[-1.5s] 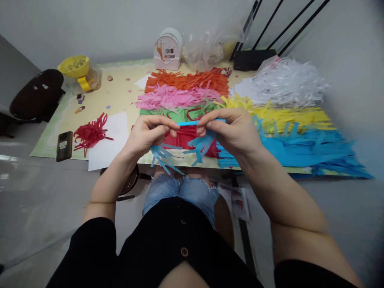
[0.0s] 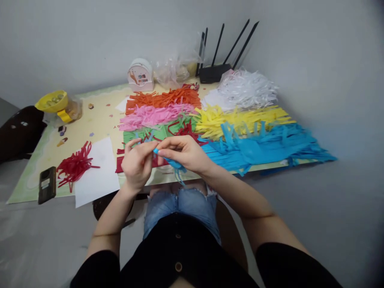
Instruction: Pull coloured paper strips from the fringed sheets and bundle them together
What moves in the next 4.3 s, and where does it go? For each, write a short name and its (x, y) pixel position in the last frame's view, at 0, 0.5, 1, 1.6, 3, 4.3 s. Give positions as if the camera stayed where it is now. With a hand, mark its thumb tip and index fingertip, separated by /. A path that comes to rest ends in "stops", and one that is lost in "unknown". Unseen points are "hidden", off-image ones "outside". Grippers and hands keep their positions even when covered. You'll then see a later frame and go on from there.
blue fringed paper sheet: (164, 157) (148, 117) (144, 114) (144, 117) (135, 189) (135, 203)
left hand: (152, 150)/(158, 146) (123, 113)/(128, 116) (132, 110)/(131, 118) (150, 113)/(150, 118) (158, 153)/(150, 152) (158, 162)/(157, 161)
right hand: (156, 153)/(157, 154) (175, 93)/(174, 96) unknown

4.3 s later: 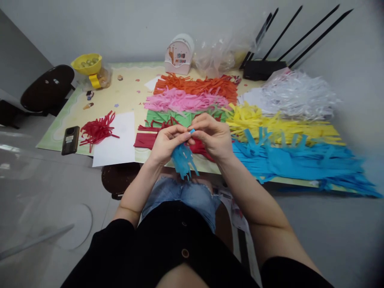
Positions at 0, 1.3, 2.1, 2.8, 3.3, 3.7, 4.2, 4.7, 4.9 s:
blue fringed paper sheet: (182, 155) (178, 153) (91, 126) (98, 120) stops
blue fringed paper sheet: hidden hidden hidden (309, 150) (315, 150) (311, 149) (327, 141) outside (213, 55)
left hand: (196, 134)/(188, 136) (193, 132)/(187, 134) (116, 123)/(115, 117) (293, 168)/(294, 162) (289, 163)/(290, 159) (291, 152)/(290, 152) (306, 123)/(309, 125) (271, 83)/(259, 87) (210, 88)/(210, 83)
right hand: (190, 134)/(188, 131) (197, 130)/(195, 132) (267, 149)/(266, 151) (296, 171)/(289, 158) (297, 169)/(293, 155) (303, 167)/(289, 165) (262, 153)/(268, 139) (268, 155)/(272, 146) (308, 149)/(302, 154)

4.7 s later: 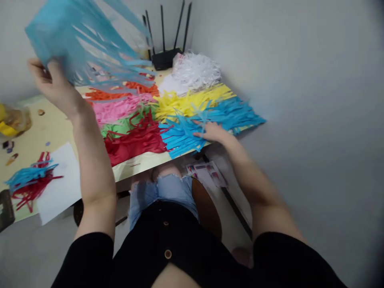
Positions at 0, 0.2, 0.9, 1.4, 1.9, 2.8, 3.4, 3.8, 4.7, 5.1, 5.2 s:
blue fringed paper sheet: (75, 40) (87, 87) (97, 141) (102, 154) (115, 148) (106, 147) (109, 143) (106, 147) (114, 150) (107, 149) (107, 150)
left hand: (141, 93)/(140, 97) (100, 113)/(100, 108) (75, 155)/(75, 157) (67, 177)/(83, 156) (104, 155)/(97, 158) (86, 161)/(89, 148) (80, 158)/(89, 151) (74, 155)/(84, 162) (93, 159)/(95, 157) (85, 162)/(91, 161) (83, 163)/(92, 163)
right hand: (196, 133)/(196, 125) (202, 123)/(205, 126) (105, 139)/(102, 134) (121, 150)/(105, 149) (110, 153)/(114, 139) (118, 143)/(121, 146) (118, 142)/(119, 141) (117, 145)/(121, 147) (121, 147)/(122, 144) (111, 146)/(117, 146) (112, 146)/(118, 147)

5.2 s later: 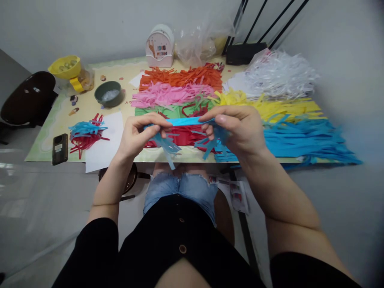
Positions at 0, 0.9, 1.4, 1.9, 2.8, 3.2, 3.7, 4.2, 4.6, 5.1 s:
blue fringed paper sheet: (185, 122) (185, 125) (182, 135) (187, 140) (134, 118) (126, 133) (126, 136) (123, 133) (120, 117) (141, 128)
left hand: (166, 125)/(168, 129) (169, 128)/(170, 127) (174, 138)/(174, 139) (179, 140)/(182, 140) (105, 100)/(115, 106) (121, 114)/(130, 125) (120, 115)/(128, 122) (114, 111)/(119, 117) (121, 103)/(123, 107) (150, 119)/(151, 121)
right hand: (205, 117)/(199, 122) (198, 126)/(195, 123) (198, 135)/(192, 139) (187, 142)/(184, 141) (126, 91)/(128, 99) (107, 102)/(112, 105) (116, 112)/(116, 108) (114, 100)/(113, 100) (122, 102)/(128, 102) (146, 117)/(150, 118)

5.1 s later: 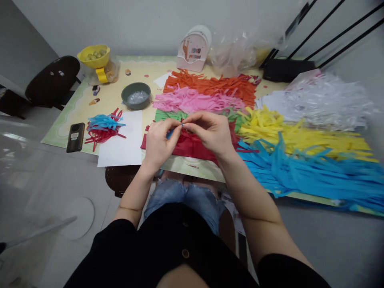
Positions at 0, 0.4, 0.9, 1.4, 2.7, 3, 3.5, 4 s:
blue fringed paper sheet: (170, 136) (175, 158) (178, 160) (177, 164) (176, 166) (174, 165) (176, 165) (175, 159)
left hand: (183, 127)/(183, 130) (191, 135)/(186, 135) (193, 140)/(181, 138) (198, 148)/(186, 146) (192, 146)/(188, 146) (193, 145)/(189, 146) (192, 142)/(188, 144) (190, 143)/(186, 143)
right hand: (181, 125)/(183, 126) (187, 129)/(188, 131) (191, 141)/(187, 135) (191, 149)/(191, 144) (191, 146)/(191, 147) (193, 144)/(192, 146) (194, 141)/(191, 145) (198, 137)/(193, 139)

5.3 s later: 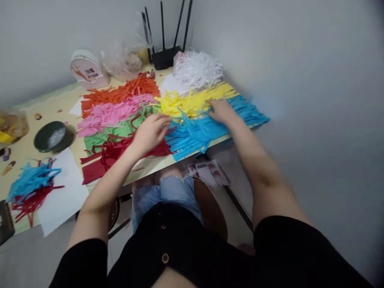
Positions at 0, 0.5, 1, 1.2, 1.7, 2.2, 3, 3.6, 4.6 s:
yellow fringed paper sheet: (192, 101) (192, 101) (192, 101) (192, 101) (193, 100) (193, 102) (186, 98) (138, 71) (133, 141)
left hand: (166, 126)/(171, 122) (191, 111)/(192, 110) (197, 109)/(195, 110) (195, 108)/(193, 112) (194, 112)/(190, 108) (194, 106)/(193, 102) (179, 87)/(180, 87) (97, 50)/(100, 54) (111, 154)/(104, 150)
right hand: (203, 108)/(206, 104) (204, 116)/(199, 116) (231, 95)/(224, 94) (213, 101)/(207, 100) (204, 106)/(202, 109) (203, 105)/(201, 105) (185, 110)/(183, 103) (184, 112)/(185, 110) (118, 145)/(126, 143)

